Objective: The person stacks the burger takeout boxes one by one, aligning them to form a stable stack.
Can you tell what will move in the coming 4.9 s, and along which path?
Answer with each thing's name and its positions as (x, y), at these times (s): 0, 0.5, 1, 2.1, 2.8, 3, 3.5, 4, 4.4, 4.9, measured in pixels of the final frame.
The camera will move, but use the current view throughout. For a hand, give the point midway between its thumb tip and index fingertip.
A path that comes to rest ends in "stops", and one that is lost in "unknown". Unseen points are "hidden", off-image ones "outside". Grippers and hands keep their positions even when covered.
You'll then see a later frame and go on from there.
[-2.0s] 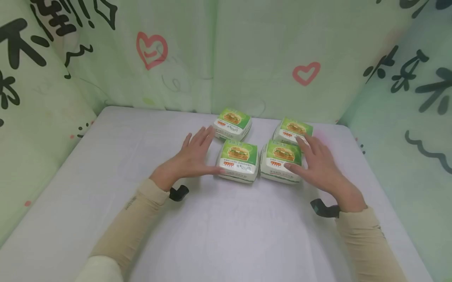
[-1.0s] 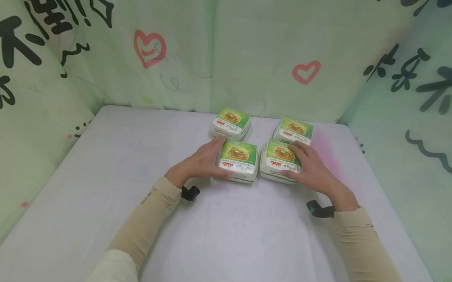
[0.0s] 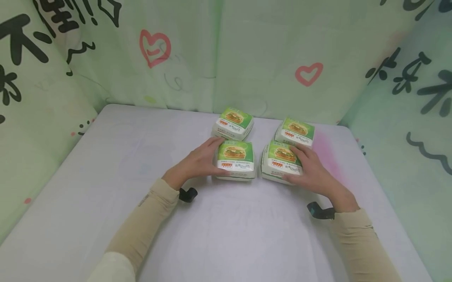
green and white burger box: (235, 160) (228, 164) (226, 170) (224, 170) (224, 171) (225, 171) (225, 176) (224, 181) (223, 186) (223, 186)
green and white burger box: (282, 162) (283, 162) (283, 163) (281, 154) (263, 150) (254, 151) (236, 156) (228, 158) stops
left hand: (233, 155) (225, 160) (222, 165) (220, 165) (221, 165) (221, 166) (221, 167) (219, 164) (215, 160) (216, 156)
right hand: (292, 161) (291, 161) (291, 161) (289, 153) (270, 150) (263, 150) (246, 155) (236, 158) (234, 160) (237, 155)

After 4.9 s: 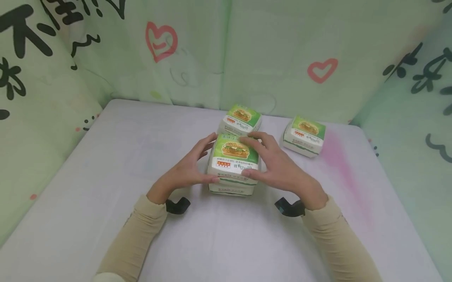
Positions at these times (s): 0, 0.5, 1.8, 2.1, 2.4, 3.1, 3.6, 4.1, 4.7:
left hand: (224, 155) (226, 156) (226, 156) (227, 155) (227, 155) (226, 155) (229, 156) (235, 168) (233, 165)
right hand: (246, 155) (274, 140) (310, 132) (312, 130) (310, 133) (310, 136) stops

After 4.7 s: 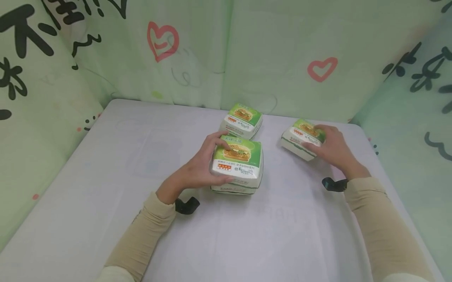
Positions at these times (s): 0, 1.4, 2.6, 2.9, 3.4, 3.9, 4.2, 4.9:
green and white burger box: (237, 161) (238, 159) (239, 159) (239, 158) (239, 159) (240, 167) (239, 170) (239, 171)
green and white burger box: (303, 140) (297, 131) (281, 123) (274, 126) (259, 132) (251, 139) (247, 142) (244, 141)
left hand: (235, 164) (233, 156) stops
right hand: (311, 136) (308, 128) (294, 123) (287, 127) (273, 133) (264, 141) (260, 143) (264, 138)

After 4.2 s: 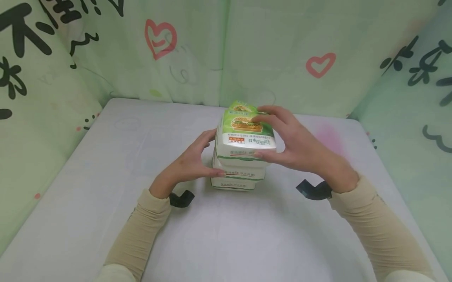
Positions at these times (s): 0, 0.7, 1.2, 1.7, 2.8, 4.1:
right hand: (259, 139) (263, 134) (280, 113) (283, 112) (265, 117) (250, 119)

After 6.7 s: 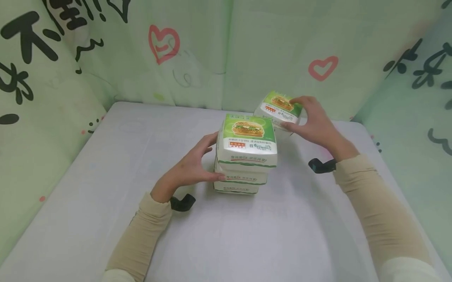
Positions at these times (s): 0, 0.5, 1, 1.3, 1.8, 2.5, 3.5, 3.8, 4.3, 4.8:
green and white burger box: (278, 112) (284, 103) (287, 97) (289, 94) (288, 91) (281, 93) (264, 104) (260, 107) (256, 112) (255, 112)
right hand: (291, 114) (298, 104) (302, 98) (305, 94) (306, 91) (300, 94) (287, 105) (282, 107) (277, 112) (279, 111)

